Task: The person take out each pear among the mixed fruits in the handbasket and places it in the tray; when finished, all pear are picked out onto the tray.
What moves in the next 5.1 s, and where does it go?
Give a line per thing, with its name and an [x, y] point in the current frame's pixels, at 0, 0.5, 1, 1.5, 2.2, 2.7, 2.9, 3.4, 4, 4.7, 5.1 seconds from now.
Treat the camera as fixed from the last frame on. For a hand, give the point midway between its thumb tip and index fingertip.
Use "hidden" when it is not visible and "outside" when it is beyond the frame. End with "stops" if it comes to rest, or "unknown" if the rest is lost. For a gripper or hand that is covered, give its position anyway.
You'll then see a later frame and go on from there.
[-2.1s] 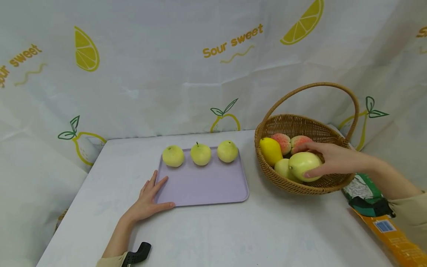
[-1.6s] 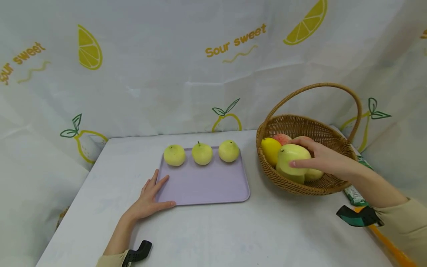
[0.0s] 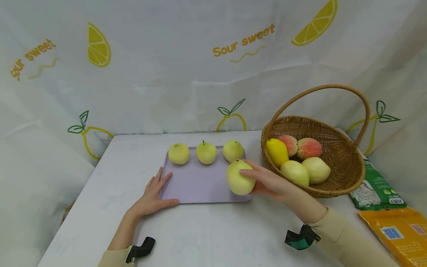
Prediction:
pale yellow pear: [241, 177] [225, 184] [210, 184] [197, 184] [180, 184] [176, 183] stops
right hand: [242, 167] [226, 181] [211, 183] [197, 183] [182, 182] [178, 182] [178, 182] [185, 181] [204, 186] [227, 188] [241, 188]

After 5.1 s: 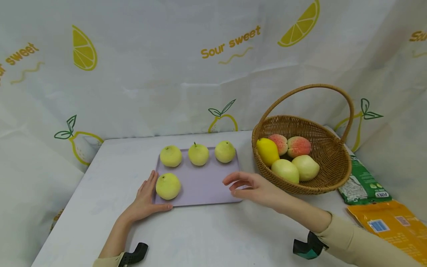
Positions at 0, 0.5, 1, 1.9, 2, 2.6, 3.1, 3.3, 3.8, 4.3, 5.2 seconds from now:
pale yellow pear: [285, 172] [285, 172] [285, 172] [285, 172] [285, 172] [288, 174] [290, 172] [293, 170] [291, 160] [290, 157] [262, 157]
right hand: [233, 188] [254, 181] [276, 173] [290, 170] [291, 171] [292, 174] [293, 174] [295, 172] [293, 161] [290, 157] [261, 156]

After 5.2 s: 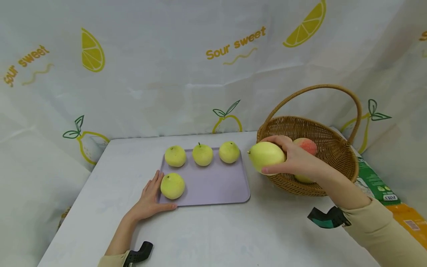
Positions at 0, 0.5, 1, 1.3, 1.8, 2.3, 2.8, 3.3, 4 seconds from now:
pale yellow pear: [266, 158] [245, 169] [228, 181] [222, 185] [210, 187] [204, 185] stops
right hand: [266, 157] [244, 168] [227, 180] [221, 185] [210, 186] [205, 183] [205, 183] [217, 183] [238, 184]

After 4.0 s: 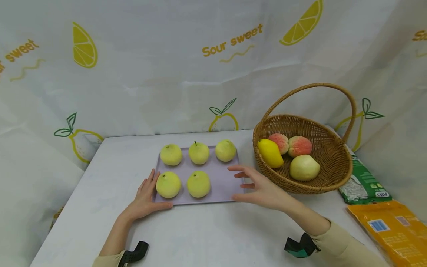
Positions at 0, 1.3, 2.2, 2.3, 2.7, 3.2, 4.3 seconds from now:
pale yellow pear: [305, 168] [305, 168] [304, 168] [304, 170] [302, 172] [299, 172] [293, 164]
right hand: [235, 183] [288, 163] [304, 162] [305, 165] [303, 171] [301, 175] [297, 163]

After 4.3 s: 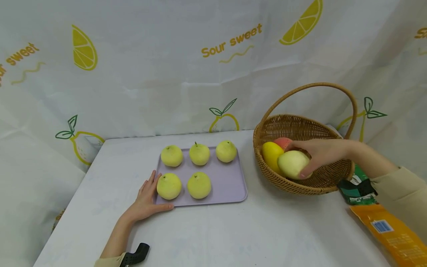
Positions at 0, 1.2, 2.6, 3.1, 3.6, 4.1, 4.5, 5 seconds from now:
pale yellow pear: [294, 165] [280, 155] [249, 168] [240, 179] [234, 184] [229, 185] stops
right hand: [298, 164] [287, 151] [255, 165] [245, 176] [239, 181] [234, 183] stops

